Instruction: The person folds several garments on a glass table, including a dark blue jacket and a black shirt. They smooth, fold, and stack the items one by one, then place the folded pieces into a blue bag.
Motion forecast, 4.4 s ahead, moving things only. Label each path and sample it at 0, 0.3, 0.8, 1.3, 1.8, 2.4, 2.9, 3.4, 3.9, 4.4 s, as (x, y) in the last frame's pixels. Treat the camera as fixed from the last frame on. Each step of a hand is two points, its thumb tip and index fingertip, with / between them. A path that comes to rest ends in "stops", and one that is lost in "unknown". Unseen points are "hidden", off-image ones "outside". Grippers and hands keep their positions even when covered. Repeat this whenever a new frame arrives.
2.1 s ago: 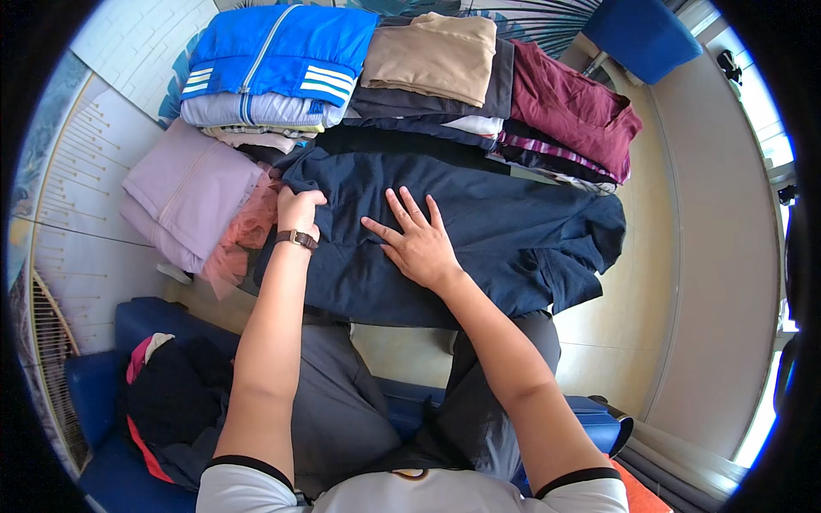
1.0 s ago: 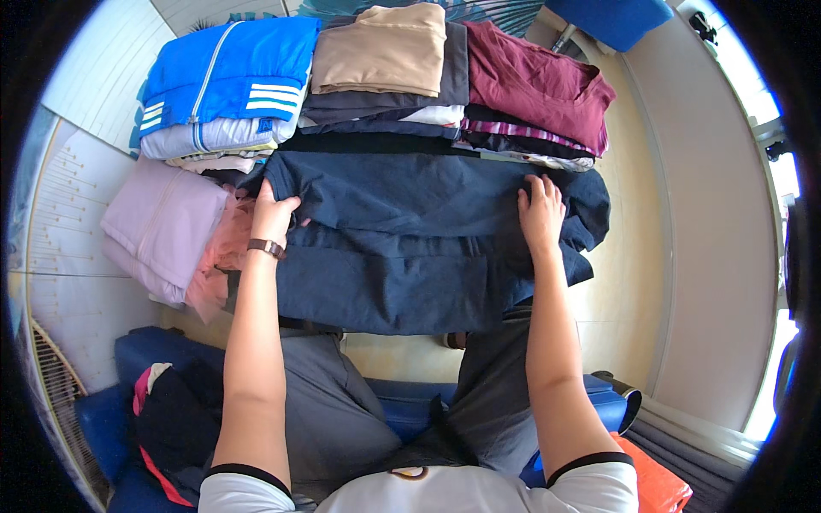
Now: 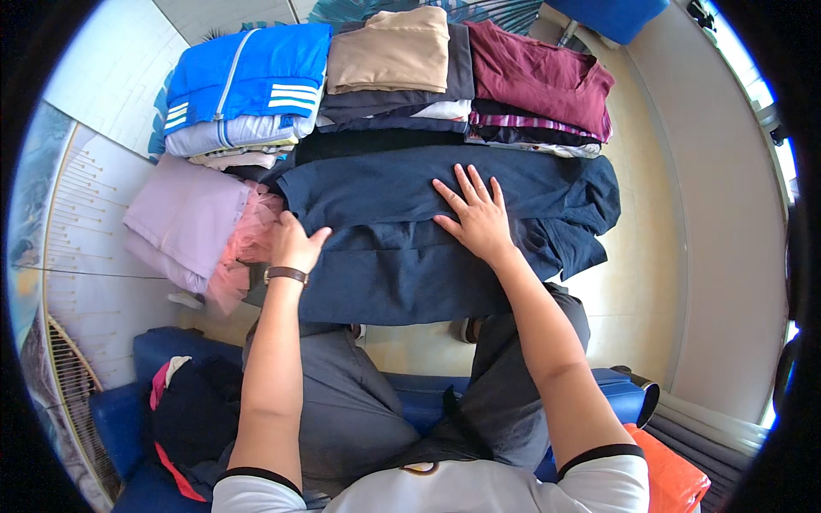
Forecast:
dark slate-blue garment: (434, 231) (430, 231) (445, 227) (445, 223) (436, 223) (439, 224) (439, 222) (452, 221) (446, 212) (481, 213)
left hand: (324, 229)/(290, 217) (268, 226)/(264, 210) (392, 260)/(383, 250) (380, 240)/(367, 230) (316, 248)/(309, 235) (311, 246)/(300, 249) (298, 212)/(287, 219) (407, 239)/(405, 200) (448, 238)/(452, 207) (570, 210)/(555, 161)
right hand: (436, 219)/(437, 181) (436, 214)/(435, 178) (487, 251)/(499, 240) (497, 227)/(506, 223) (512, 219)/(516, 218) (418, 269)/(400, 245) (416, 273)/(399, 248) (437, 246)/(431, 219) (596, 220)/(597, 228) (581, 162)/(578, 173)

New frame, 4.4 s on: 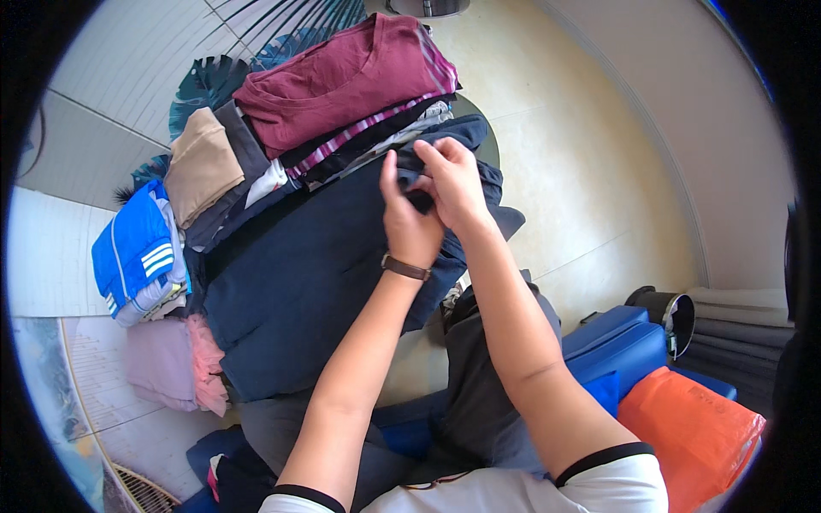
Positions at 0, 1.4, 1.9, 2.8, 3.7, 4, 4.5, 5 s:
dark slate-blue garment: (336, 263) (336, 267) (338, 267) (343, 269) (336, 270) (336, 270) (331, 271) (312, 291)
left hand: (444, 193)/(393, 156) (393, 223)/(391, 196) (404, 228)/(418, 197) (422, 212)/(425, 201) (286, 316)/(273, 306) (238, 325)/(231, 340) (232, 311)/(235, 314) (228, 310)/(224, 298)
right hand: (418, 139)/(423, 153) (459, 149)/(481, 116) (444, 163)/(448, 122) (482, 219)/(485, 201) (392, 225)/(395, 186) (358, 250)/(347, 215) (289, 330)/(265, 317) (264, 290)/(259, 287)

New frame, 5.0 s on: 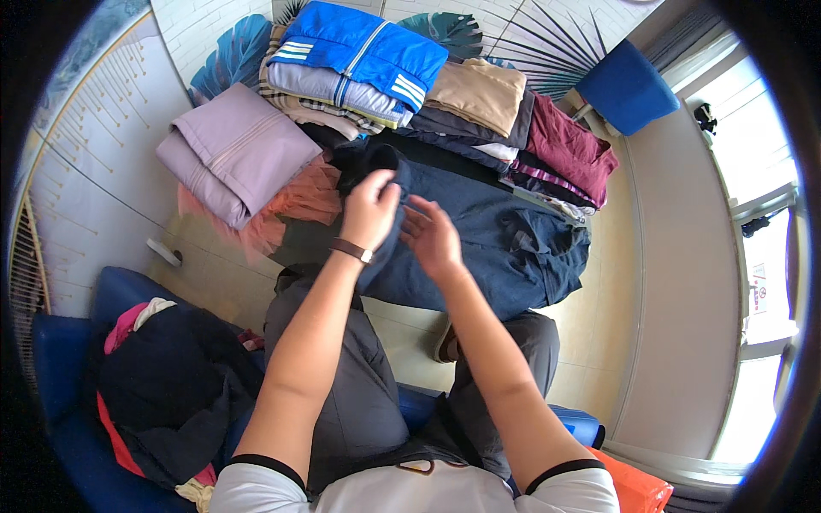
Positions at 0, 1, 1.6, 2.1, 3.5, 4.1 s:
dark slate-blue garment: (468, 237) (476, 254) (457, 247) (467, 245) (501, 255) (483, 254)
left hand: (394, 187)/(391, 175) (422, 230)/(398, 208) (380, 192)/(359, 184) (444, 250)/(452, 219) (494, 261)/(498, 214) (446, 236)/(417, 218)
right hand: (430, 203)/(410, 197) (488, 214)/(494, 225) (462, 217)/(468, 204) (505, 233)/(519, 216) (520, 209)/(498, 206) (498, 226)/(505, 212)

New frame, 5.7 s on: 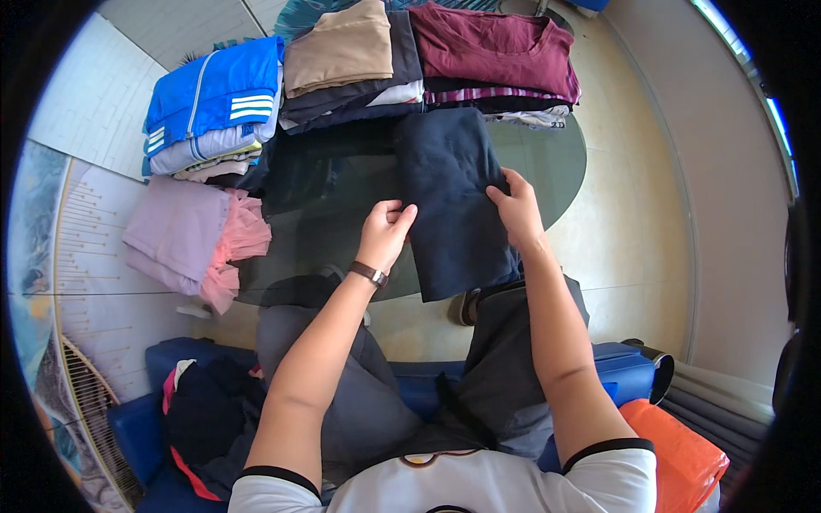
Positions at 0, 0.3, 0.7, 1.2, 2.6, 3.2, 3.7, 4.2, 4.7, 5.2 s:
dark slate-blue garment: (455, 203) (466, 207) (436, 214) (423, 209) (409, 200) (405, 214) (401, 215) (406, 215) (255, 236) (167, 219)
left hand: (412, 208)/(402, 203) (428, 216)/(401, 200) (422, 207)/(416, 202) (400, 215)/(380, 188) (353, 221)/(319, 191) (405, 226)/(381, 192) (332, 228)/(302, 219) (347, 228)/(334, 223) (174, 252)/(180, 236) (200, 326)/(202, 319)
right hand: (490, 187)/(497, 168) (505, 188)/(517, 173) (462, 191)/(470, 190) (462, 180)/(478, 163) (476, 159)/(490, 150) (461, 164)/(468, 163) (462, 188)/(490, 172) (456, 189)/(459, 174) (327, 207)/(334, 183) (241, 232)/(245, 233)

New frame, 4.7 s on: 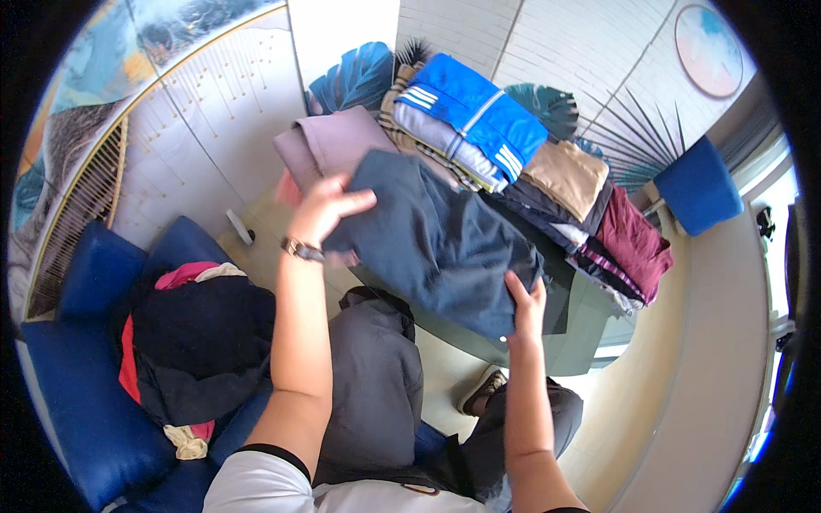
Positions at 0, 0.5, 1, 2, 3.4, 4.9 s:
dark slate-blue garment: (434, 244) (348, 154) stops
navy jacket with red lining: (199, 349) (199, 349) (199, 347) (226, 359) (501, 289) (504, 284)
left hand: (370, 192)/(373, 183) (291, 258)/(296, 253) (206, 351)/(187, 344) (223, 396)/(190, 359) (392, 308)/(378, 292) (464, 318)/(486, 303)
right hand: (507, 272)/(513, 259) (399, 223)/(397, 226) (267, 355)/(264, 350) (358, 337)/(353, 304) (459, 352)/(450, 352) (522, 346)/(538, 327)

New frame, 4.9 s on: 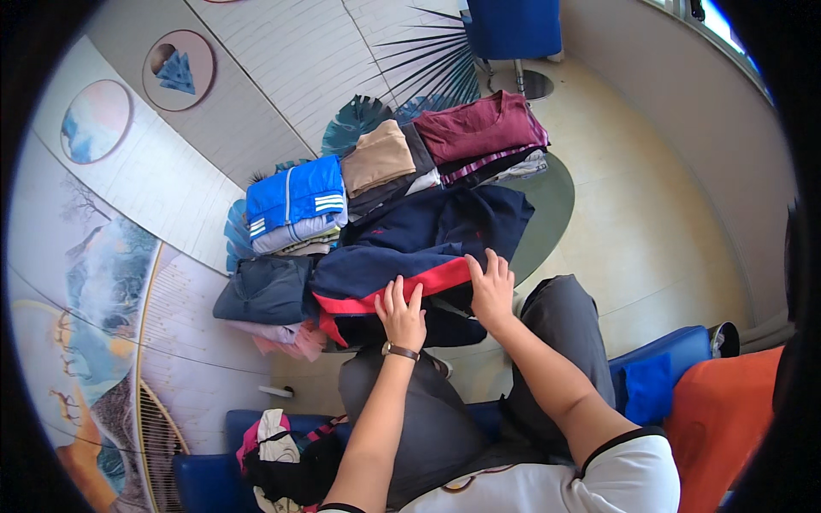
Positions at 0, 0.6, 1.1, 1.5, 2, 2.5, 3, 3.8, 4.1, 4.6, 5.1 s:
navy jacket with red lining: (417, 263) (413, 266) (419, 263) (416, 264) (403, 267) (399, 272) (411, 269) stops
left hand: (422, 310)/(419, 287) (428, 299)/(425, 289) (451, 301)/(443, 297) (439, 304)/(438, 304) (454, 292)/(453, 292) (480, 299)/(477, 290) (469, 297)/(465, 310) (463, 290)/(462, 291) (468, 296)/(469, 297) stops
right hand: (480, 285)/(472, 262) (494, 259)/(491, 260) (462, 287)/(460, 296) (491, 236)/(502, 243) (476, 201)/(477, 201) (443, 276)/(464, 284) (474, 271)/(492, 268) (478, 271)/(479, 270) (477, 277)/(478, 271) stops

